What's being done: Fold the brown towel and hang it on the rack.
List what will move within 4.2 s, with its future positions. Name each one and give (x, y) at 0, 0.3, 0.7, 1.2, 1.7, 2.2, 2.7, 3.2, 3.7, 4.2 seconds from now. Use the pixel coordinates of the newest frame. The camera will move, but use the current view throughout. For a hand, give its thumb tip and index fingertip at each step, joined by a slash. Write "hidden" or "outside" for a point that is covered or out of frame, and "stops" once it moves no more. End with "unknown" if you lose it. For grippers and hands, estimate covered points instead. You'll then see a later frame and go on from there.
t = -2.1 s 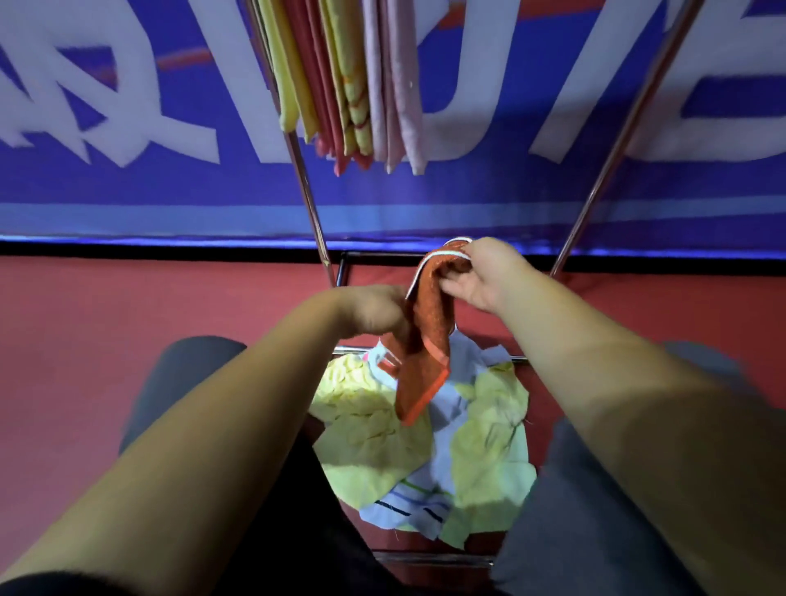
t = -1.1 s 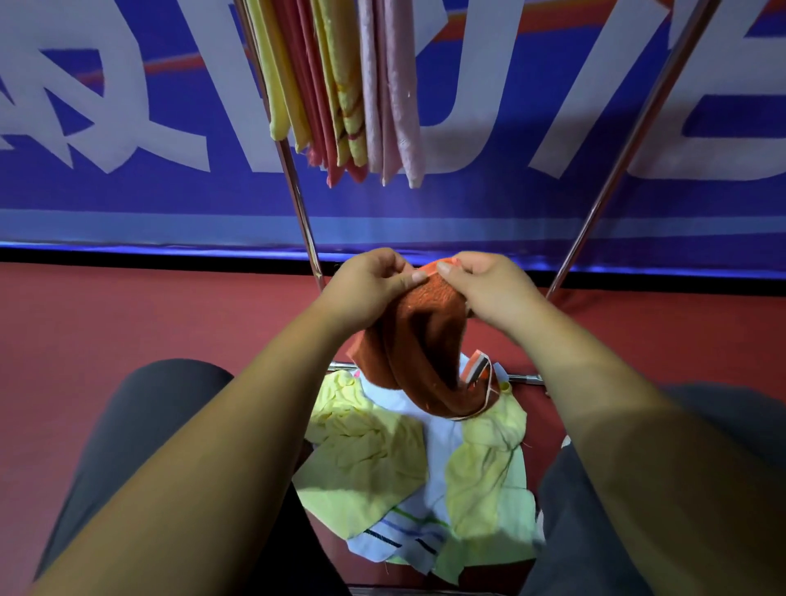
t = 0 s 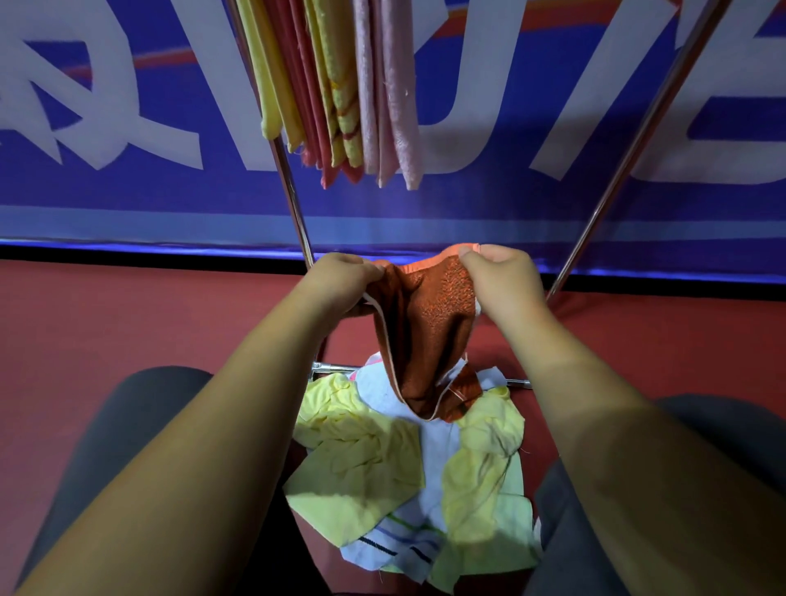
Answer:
brown towel with orange trim: (426, 329) (428, 346) (428, 363) (428, 364) (425, 362) (425, 363) (431, 351) (441, 306) (426, 167) (445, 122)
left hand: (382, 270)/(386, 279) (408, 302)/(418, 295) (416, 305)/(423, 290) (416, 297)/(413, 280) (409, 285)/(413, 275) (416, 292)/(419, 284) (426, 276)/(420, 270) (394, 236)/(388, 233) outside outside
right hand: (464, 249)/(462, 273) (430, 270)/(428, 279) (425, 289)/(410, 285) (423, 300)/(409, 292) (422, 297)/(415, 308) (422, 296)/(431, 316) (420, 280)/(434, 299) (469, 190)/(473, 220) outside outside

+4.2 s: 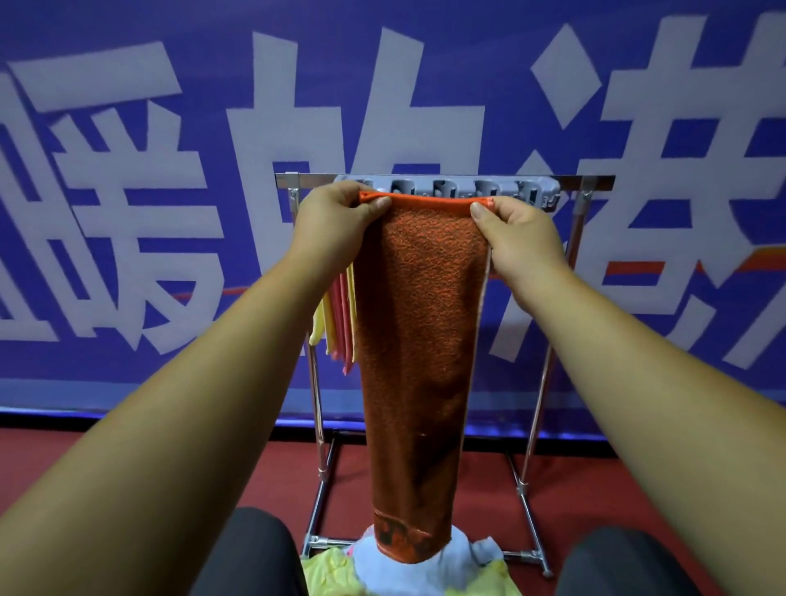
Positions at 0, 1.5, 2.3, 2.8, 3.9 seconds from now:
brown towel with orange trim: (419, 362) (413, 402) (400, 406) (401, 388) (422, 437)
left hand: (386, 198)/(384, 205) (399, 279)/(423, 272) (405, 246)/(378, 256) (411, 304)/(407, 302) (431, 449)/(418, 419)
right hand: (475, 207)/(463, 215) (425, 272)/(405, 254) (422, 282)/(410, 268) (437, 256)/(417, 262) (448, 381)/(440, 379)

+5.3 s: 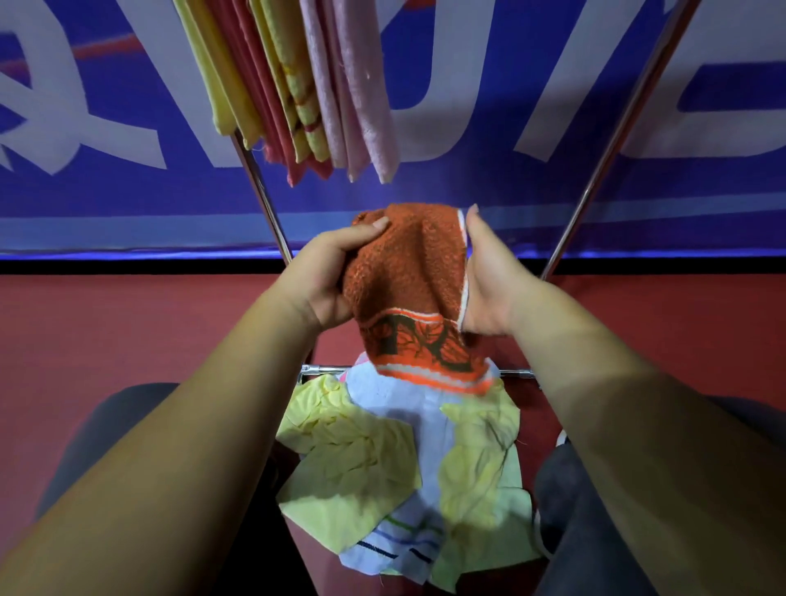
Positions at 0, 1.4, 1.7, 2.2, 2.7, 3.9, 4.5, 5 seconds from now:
brown towel with orange trim: (415, 289) (432, 303) (424, 302) (416, 302) (411, 304) (411, 306) (417, 327) (415, 331)
left hand: (388, 230)/(407, 226) (374, 258)/(396, 244) (366, 242)/(387, 231) (361, 241)/(381, 238) (362, 245)/(379, 242) (361, 241)/(375, 231) (407, 264)/(403, 246) (411, 255)/(409, 271)
right hand: (466, 203)/(401, 253) (461, 256)/(451, 258) (461, 256)/(463, 238) (462, 274)/(431, 244) (431, 258)/(425, 241) (433, 257)/(427, 244) (430, 271)/(414, 255) (430, 264)/(430, 250)

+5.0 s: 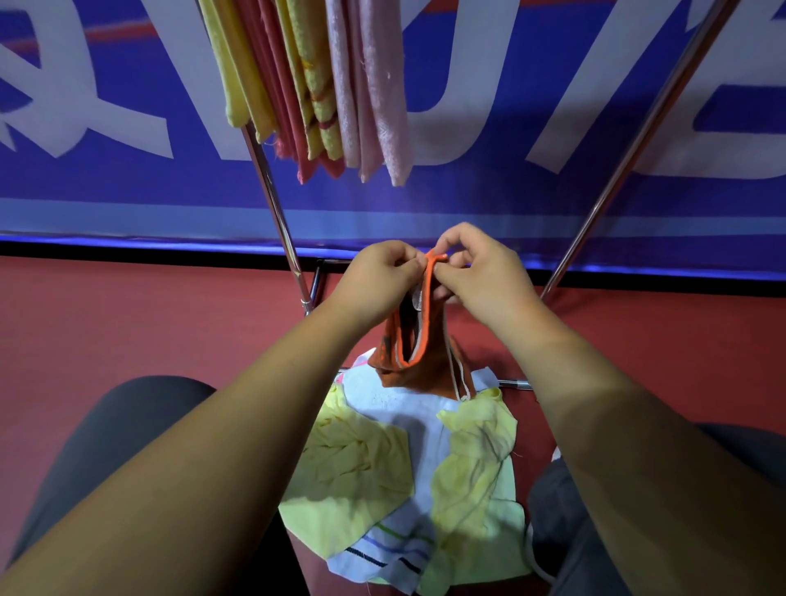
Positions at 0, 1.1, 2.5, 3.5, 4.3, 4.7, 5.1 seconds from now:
brown towel with orange trim: (420, 338) (414, 343) (516, 171) (394, 80) (418, 195) (405, 172) (409, 227)

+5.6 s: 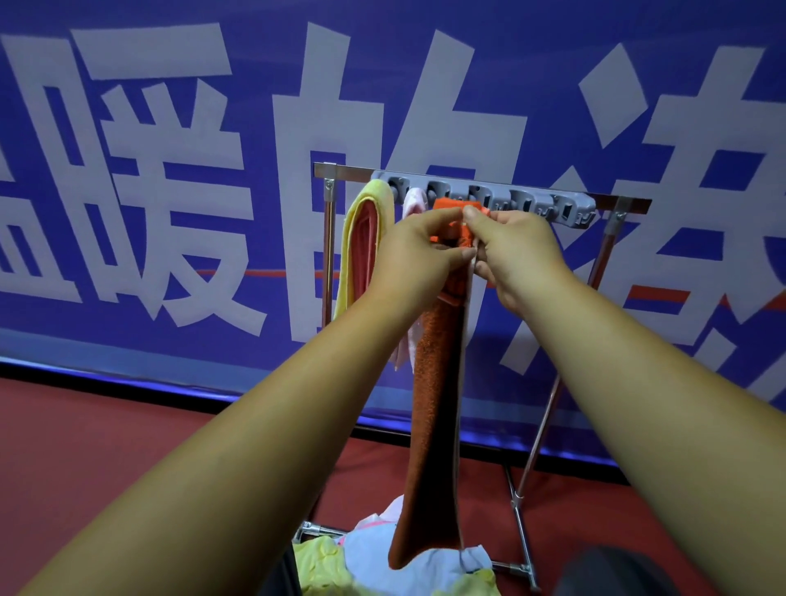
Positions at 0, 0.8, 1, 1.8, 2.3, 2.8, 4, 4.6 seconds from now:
brown towel with orange trim: (437, 387) (431, 397) (429, 404) (415, 402) (439, 410) (444, 398) (432, 419) (437, 397)
left hand: (466, 250)/(471, 211) (441, 277)/(447, 271) (425, 270)/(432, 268) (419, 347)/(418, 369) (425, 446)/(410, 438) (409, 449)/(411, 449) (421, 427)/(419, 410) (436, 388)/(439, 388)
right hand: (466, 210)/(456, 222) (478, 247)/(415, 288) (428, 319)/(409, 338) (443, 371)/(431, 368) (445, 412)/(447, 404) (436, 391)/(448, 393) (442, 422)/(442, 416) (442, 427)/(453, 451)

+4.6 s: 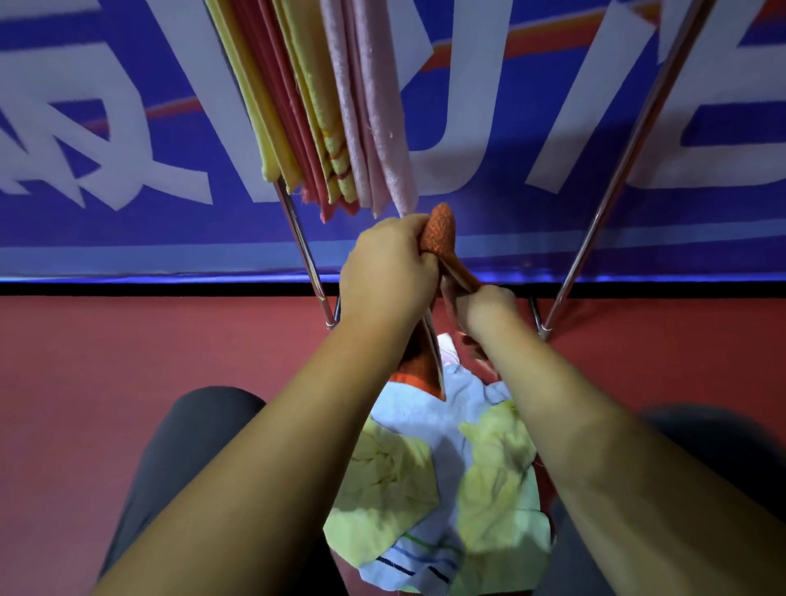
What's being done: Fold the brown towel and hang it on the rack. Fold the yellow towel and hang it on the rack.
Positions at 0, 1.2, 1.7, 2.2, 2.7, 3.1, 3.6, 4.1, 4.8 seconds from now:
brown towel with orange trim: (438, 246) (446, 57) outside (417, 45) (399, 9) (398, 26) (406, 48) (406, 48) hidden
left hand: (426, 238)/(434, 236) outside outside outside (293, 65)/(294, 53) (315, 116)/(316, 108) (367, 236)/(371, 233) (396, 381)/(398, 387) (398, 426)/(404, 420)
right hand: (447, 285)/(465, 311) outside outside outside (383, 91)/(405, 86) (382, 140)/(392, 138) (398, 240)/(412, 219) (428, 373)/(422, 375) (436, 446)/(435, 425)

